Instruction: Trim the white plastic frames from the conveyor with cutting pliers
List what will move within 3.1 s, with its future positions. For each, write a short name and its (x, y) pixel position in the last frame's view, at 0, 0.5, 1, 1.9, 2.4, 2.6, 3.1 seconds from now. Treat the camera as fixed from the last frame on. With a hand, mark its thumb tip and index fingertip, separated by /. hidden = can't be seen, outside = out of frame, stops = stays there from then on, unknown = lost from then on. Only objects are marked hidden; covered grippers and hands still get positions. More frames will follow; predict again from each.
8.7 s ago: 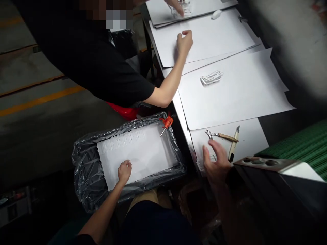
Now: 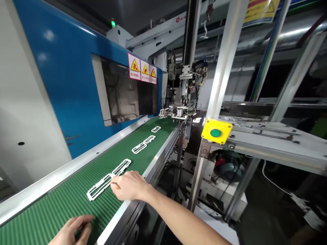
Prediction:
white plastic frame: (100, 187) (100, 187) (100, 187) (98, 187) outside outside outside
right hand: (116, 186)/(117, 189) (119, 184)/(119, 188) (119, 181)/(118, 185) (116, 179)/(114, 179) outside outside outside

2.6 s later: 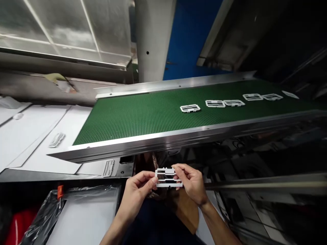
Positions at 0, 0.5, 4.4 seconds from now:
white plastic frame: (169, 178) (172, 185) (166, 217)
left hand: (157, 178)/(158, 179) (159, 177)/(158, 184) (170, 200)/(165, 205)
right hand: (176, 169)/(171, 168) (179, 178)/(175, 180) (187, 179)/(183, 174)

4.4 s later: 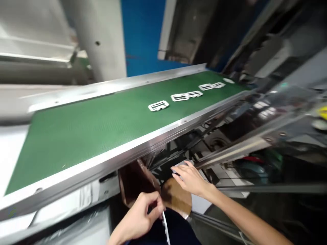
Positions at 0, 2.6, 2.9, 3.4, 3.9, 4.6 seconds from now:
cutting pliers with beige handles: hidden (57, 216) (128, 208) (162, 216) (164, 220) (172, 192)
white plastic frame: (166, 227) outside outside outside outside (160, 243)
left hand: (165, 206)/(162, 213) outside outside (144, 236)/outside (149, 237)/outside (159, 228)/(158, 214)
right hand: (176, 175)/(171, 171) (66, 223)/(65, 214) (132, 218)/(129, 209) (175, 215)/(164, 209) (177, 216)/(168, 210) (172, 202)/(174, 196)

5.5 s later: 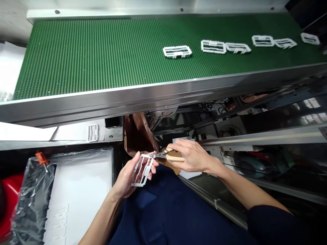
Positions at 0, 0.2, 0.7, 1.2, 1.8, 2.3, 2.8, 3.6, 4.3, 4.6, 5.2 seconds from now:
cutting pliers with beige handles: (168, 155) (167, 155) (168, 150) (166, 138) (161, 138) (161, 144) (162, 142) (163, 35) (182, 144) (193, 135) (170, 146)
white plastic frame: (143, 170) (142, 170) (141, 169) (141, 164) (141, 160) (141, 156) (146, 148) hidden hidden (151, 158) (136, 153)
white plastic frame: (177, 52) (177, 52) (177, 52) (177, 52) (177, 52) (177, 52) (177, 52) (165, 47) (180, 154) (171, 141) (161, 161)
left hand: (140, 154)/(156, 155) (140, 154)/(157, 157) (140, 152)/(155, 154) (139, 148)/(155, 148) (137, 146)/(151, 143) (135, 143)/(140, 143) (135, 139)/(138, 139) unknown
right hand: (171, 161)/(168, 150) (172, 161)/(167, 151) (168, 155)/(169, 152) (162, 144)/(164, 140) (157, 142)/(157, 138) (152, 152)/(156, 148) (154, 150)/(155, 146) (175, 53)/(172, 43) (186, 155)/(182, 139) (181, 140)/(185, 139) (164, 157)/(166, 152)

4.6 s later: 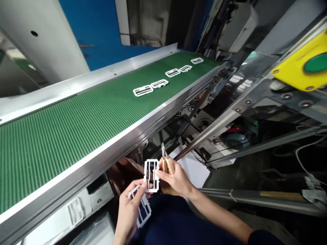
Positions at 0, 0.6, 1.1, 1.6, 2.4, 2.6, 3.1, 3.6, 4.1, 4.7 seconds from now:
cutting pliers with beige handles: (166, 160) (154, 179) (154, 182) (163, 193) (159, 193) (164, 180) (163, 182) (161, 182) (158, 166) (155, 176)
white plastic frame: (141, 206) (125, 210) (130, 198) (133, 206) (138, 204) (136, 217) (139, 214) (139, 214) (136, 209) (134, 208)
white plastic frame: (151, 176) (153, 200) (150, 204) (151, 217) (156, 218) (154, 217) (147, 209) (145, 209) (141, 202) (139, 197)
left hand: (149, 183)/(149, 183) (143, 189)/(144, 193) (143, 191)/(143, 196) (144, 198)/(147, 206) (152, 195)/(149, 205) (149, 196)/(150, 201) (137, 188)/(149, 186) (135, 190)/(149, 187) (129, 185)/(142, 179) (125, 184)/(137, 177)
right hand: (158, 172)/(161, 167) (153, 194)/(153, 188) (151, 202)/(151, 191) (168, 195)/(163, 188) (172, 183)/(172, 184) (174, 178)/(177, 177) (167, 184)/(164, 178) (165, 183)/(161, 178) (156, 174)/(159, 175) (153, 189)/(155, 187)

